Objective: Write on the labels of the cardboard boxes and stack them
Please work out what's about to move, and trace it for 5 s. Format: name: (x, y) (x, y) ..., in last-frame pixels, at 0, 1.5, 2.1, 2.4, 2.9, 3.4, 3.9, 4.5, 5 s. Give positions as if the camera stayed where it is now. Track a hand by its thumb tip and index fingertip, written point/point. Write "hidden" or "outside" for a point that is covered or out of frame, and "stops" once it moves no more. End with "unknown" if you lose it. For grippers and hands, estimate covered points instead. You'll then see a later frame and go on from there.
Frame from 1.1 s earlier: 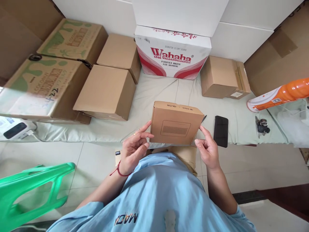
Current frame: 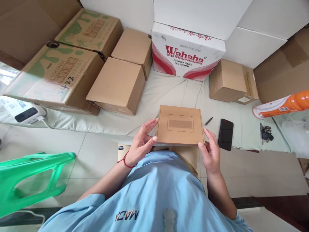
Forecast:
flat brown printed cardboard box: (180, 126) (171, 132) (169, 129) stops
pen with black tip: (208, 122) (208, 122) (206, 118) (201, 121) (200, 115) (195, 121) (192, 119) (193, 118) (195, 117)

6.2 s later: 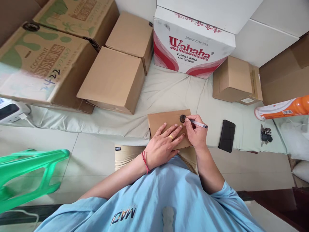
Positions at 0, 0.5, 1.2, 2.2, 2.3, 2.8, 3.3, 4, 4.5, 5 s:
flat brown printed cardboard box: (171, 130) (172, 130) (172, 129) (173, 127) (172, 127) (171, 127) (170, 128) (172, 127) (174, 130) (176, 134)
pen with black tip: (196, 123) (198, 126) (212, 128) stops
black smartphone: (227, 135) (227, 135) (227, 135) (226, 136) (226, 136) (189, 132) (186, 131) (220, 132) (222, 133) (222, 134)
left hand: (179, 151)/(185, 134) (179, 151)/(185, 134) (179, 149)/(184, 134) (179, 149)/(184, 134) (179, 149)/(184, 134) (178, 145)/(183, 137) (178, 145)/(182, 139) (179, 147)/(183, 133) (154, 123)/(152, 114) (155, 133)/(149, 137)
right hand: (186, 118)/(185, 119) (188, 122)/(187, 124) (205, 131)/(205, 120) (216, 140)/(231, 139) (216, 140)/(229, 140) (181, 146)/(196, 130) (177, 144)/(194, 129) (209, 136)/(225, 133) (213, 136)/(224, 132) (183, 160)/(176, 145)

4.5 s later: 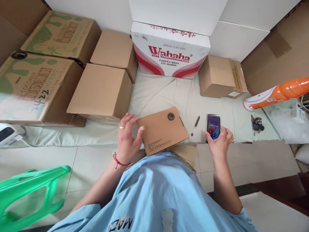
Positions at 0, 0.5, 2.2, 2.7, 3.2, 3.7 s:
flat brown printed cardboard box: (163, 131) (166, 135) (247, 68) stops
plain taped cardboard box with torn corner: (101, 92) (101, 92) (101, 92) (101, 92) (115, 97) (122, 99)
left hand: (143, 127)/(141, 119) (147, 137)/(142, 141) (152, 131)/(153, 132) (114, 126)/(103, 124) (71, 115)/(90, 112) (84, 112)/(97, 107)
right hand: (205, 132)/(216, 127) (175, 159)/(170, 145) (255, 77)/(252, 79) (221, 135)/(221, 134) (230, 137)/(231, 136) (183, 121)/(182, 119)

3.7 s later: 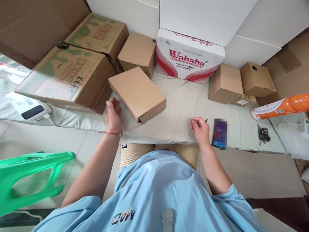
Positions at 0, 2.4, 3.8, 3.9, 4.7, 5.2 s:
plain taped cardboard box with torn corner: (137, 94) (177, 122) (175, 123) (176, 123) (173, 123) (154, 122)
left hand: (104, 101)/(114, 98) (156, 137)/(153, 126) (137, 137)/(146, 128) (137, 138)/(145, 127) (146, 141)/(140, 124) (124, 132)/(119, 124)
right hand: (192, 120)/(190, 119) (206, 120)/(203, 114) (200, 136)/(198, 129) (200, 136)/(198, 129) (200, 138)/(198, 134) (175, 146)/(183, 123)

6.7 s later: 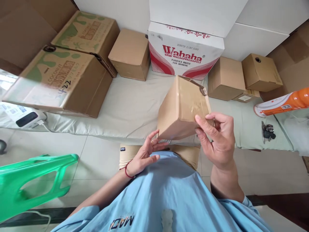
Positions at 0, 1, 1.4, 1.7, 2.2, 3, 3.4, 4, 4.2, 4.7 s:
plain taped cardboard box with torn corner: (182, 110) (173, 110) (173, 113) (174, 113) (172, 112) (174, 114) (172, 112) (171, 111) (175, 111) (176, 116)
pen with black tip: hidden hidden (242, 104) (204, 66) (184, 62) (209, 66) (200, 119) (204, 121) stops
left hand: (159, 154)/(161, 130) (190, 133)/(195, 120) (187, 132)/(192, 121) (188, 133)/(193, 125) (186, 132)/(192, 127) (186, 132)/(194, 125) (186, 133)/(191, 123) (182, 136)/(187, 127) (187, 141)/(194, 132) (167, 141)/(176, 131)
right hand: (198, 129)/(194, 117) (202, 128)/(202, 128) (230, 102)/(234, 105) (193, 86)/(192, 86) (184, 85)/(183, 89) (206, 86)/(204, 88) (203, 122)/(200, 118) (211, 137)/(225, 137) (211, 133)/(225, 134) (213, 133)/(224, 131)

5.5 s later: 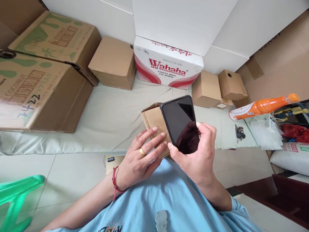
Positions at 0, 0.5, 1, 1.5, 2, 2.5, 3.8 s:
plain taped cardboard box with torn corner: (161, 129) (160, 130) (160, 129) (164, 129) (157, 130) (136, 130) (150, 122)
black smartphone: (181, 125) (180, 127) (188, 126) (206, 132) (199, 134) (201, 137) (201, 137)
left hand: (160, 153)/(167, 145) (159, 154)/(166, 145) (159, 154)/(167, 144) (157, 153)/(165, 143) (139, 153)/(136, 137) unknown
right hand: (172, 141)/(193, 124) (172, 140)/(192, 122) (172, 141)/(194, 122) (199, 136)/(211, 133) (191, 138)/(195, 133) (161, 150)/(153, 137) (187, 148)/(183, 125)

